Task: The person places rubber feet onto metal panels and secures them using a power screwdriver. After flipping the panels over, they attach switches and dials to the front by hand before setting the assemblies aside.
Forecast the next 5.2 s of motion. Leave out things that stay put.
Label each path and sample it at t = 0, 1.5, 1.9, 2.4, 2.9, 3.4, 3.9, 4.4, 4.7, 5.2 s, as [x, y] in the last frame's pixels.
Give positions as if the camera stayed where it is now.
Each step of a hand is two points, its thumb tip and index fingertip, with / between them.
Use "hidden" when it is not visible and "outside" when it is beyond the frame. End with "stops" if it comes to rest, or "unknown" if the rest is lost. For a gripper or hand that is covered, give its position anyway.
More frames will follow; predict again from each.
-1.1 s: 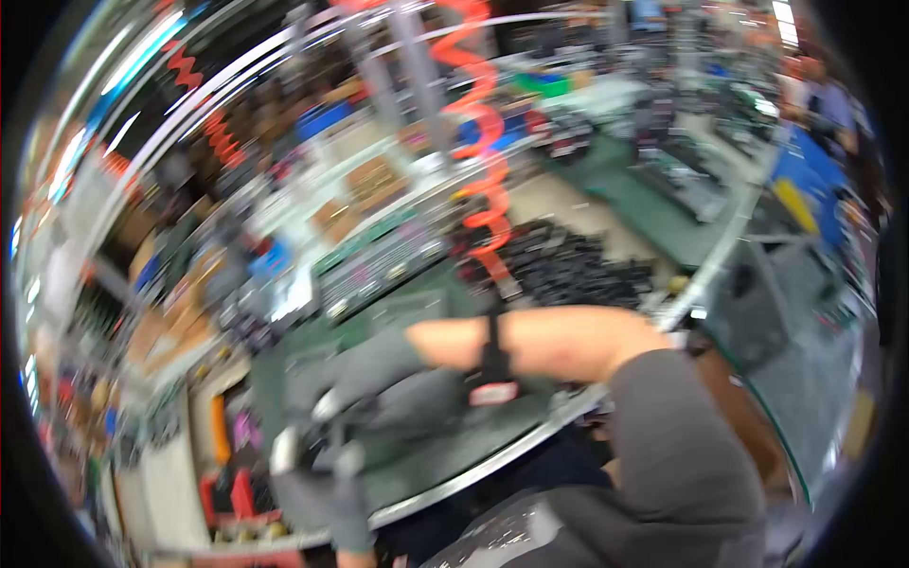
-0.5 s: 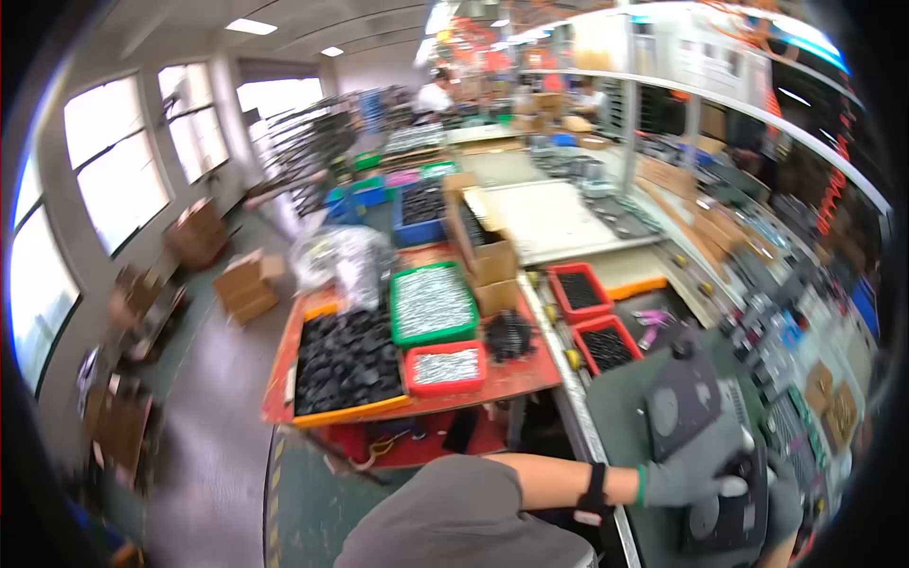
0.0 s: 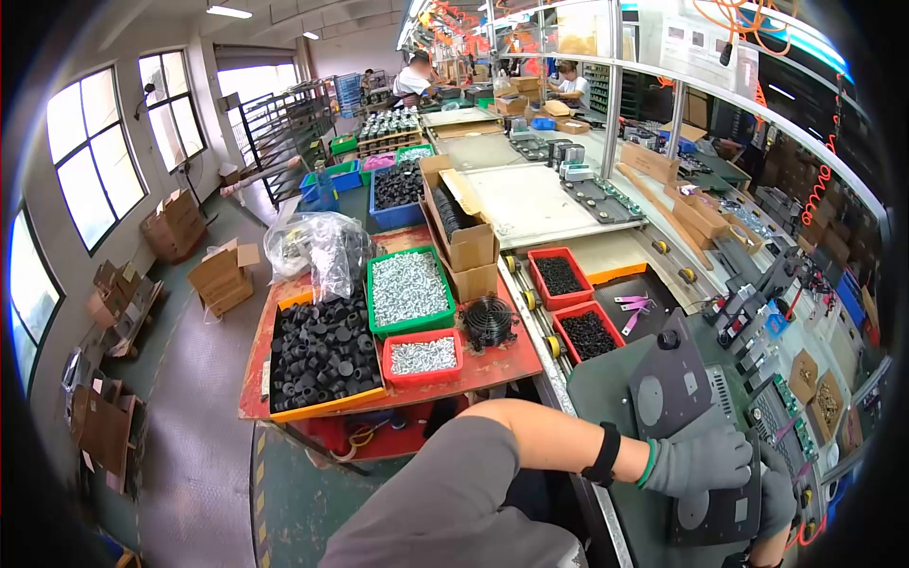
dark gray L-shaped metal panel: [717, 504] [714, 527] [682, 522] [684, 529] [680, 530] [684, 535] [739, 531] [732, 538] [746, 535] [740, 532]
red rocker switch: hidden hidden hidden hidden hidden hidden hidden hidden outside [752, 547]
left hand: [714, 486]/[737, 468] [670, 493]/[671, 477] [668, 493]/[684, 464] [677, 496]/[677, 481] [674, 487]/[675, 475] [676, 491]/[679, 482] [678, 530]/[701, 522] [742, 553]/[769, 536] [747, 553]/[769, 536] [755, 546]/[784, 530]
right hand: [759, 464]/[747, 442] outside/[713, 558] unknown

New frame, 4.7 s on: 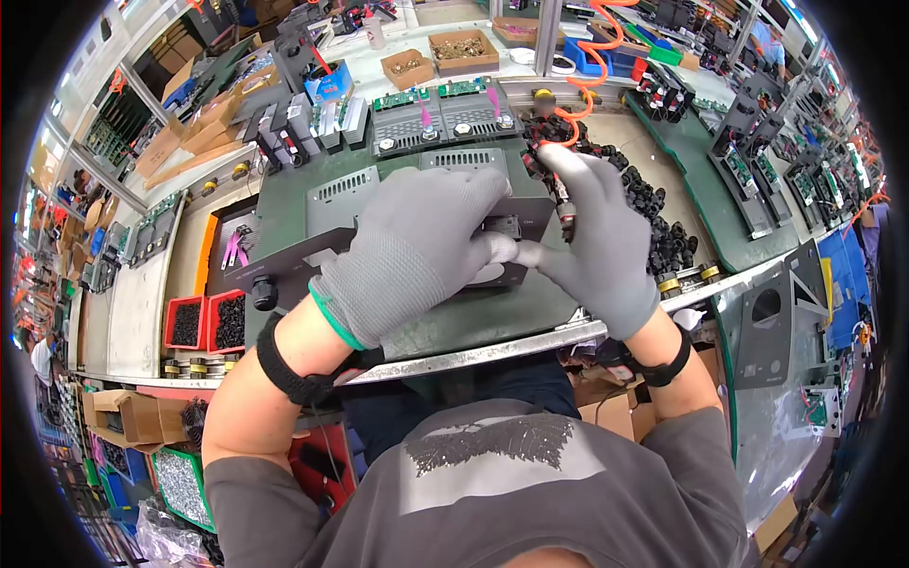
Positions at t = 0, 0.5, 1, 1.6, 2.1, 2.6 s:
dark gray L-shaped metal panel: [476, 234] [460, 248] [447, 229] stops
dark gray L-shaped metal panel: [315, 248] [315, 248] [315, 248] [326, 285] [330, 282] [334, 264]
red rocker switch: [561, 208] [502, 228] [493, 229] stops
red rocker switch: hidden hidden [336, 325] [319, 282] [318, 270] [316, 259]
left hand: [501, 245]/[496, 201] [492, 233]/[497, 177] [296, 318]/[326, 255] [301, 300]/[295, 247] [320, 272]/[316, 236] [289, 396]/[298, 362]
right hand: [519, 241]/[549, 167] [510, 239]/[528, 186] [343, 344]/[312, 311] [322, 278]/[314, 264] [321, 258]/[287, 184] [587, 308]/[578, 255]

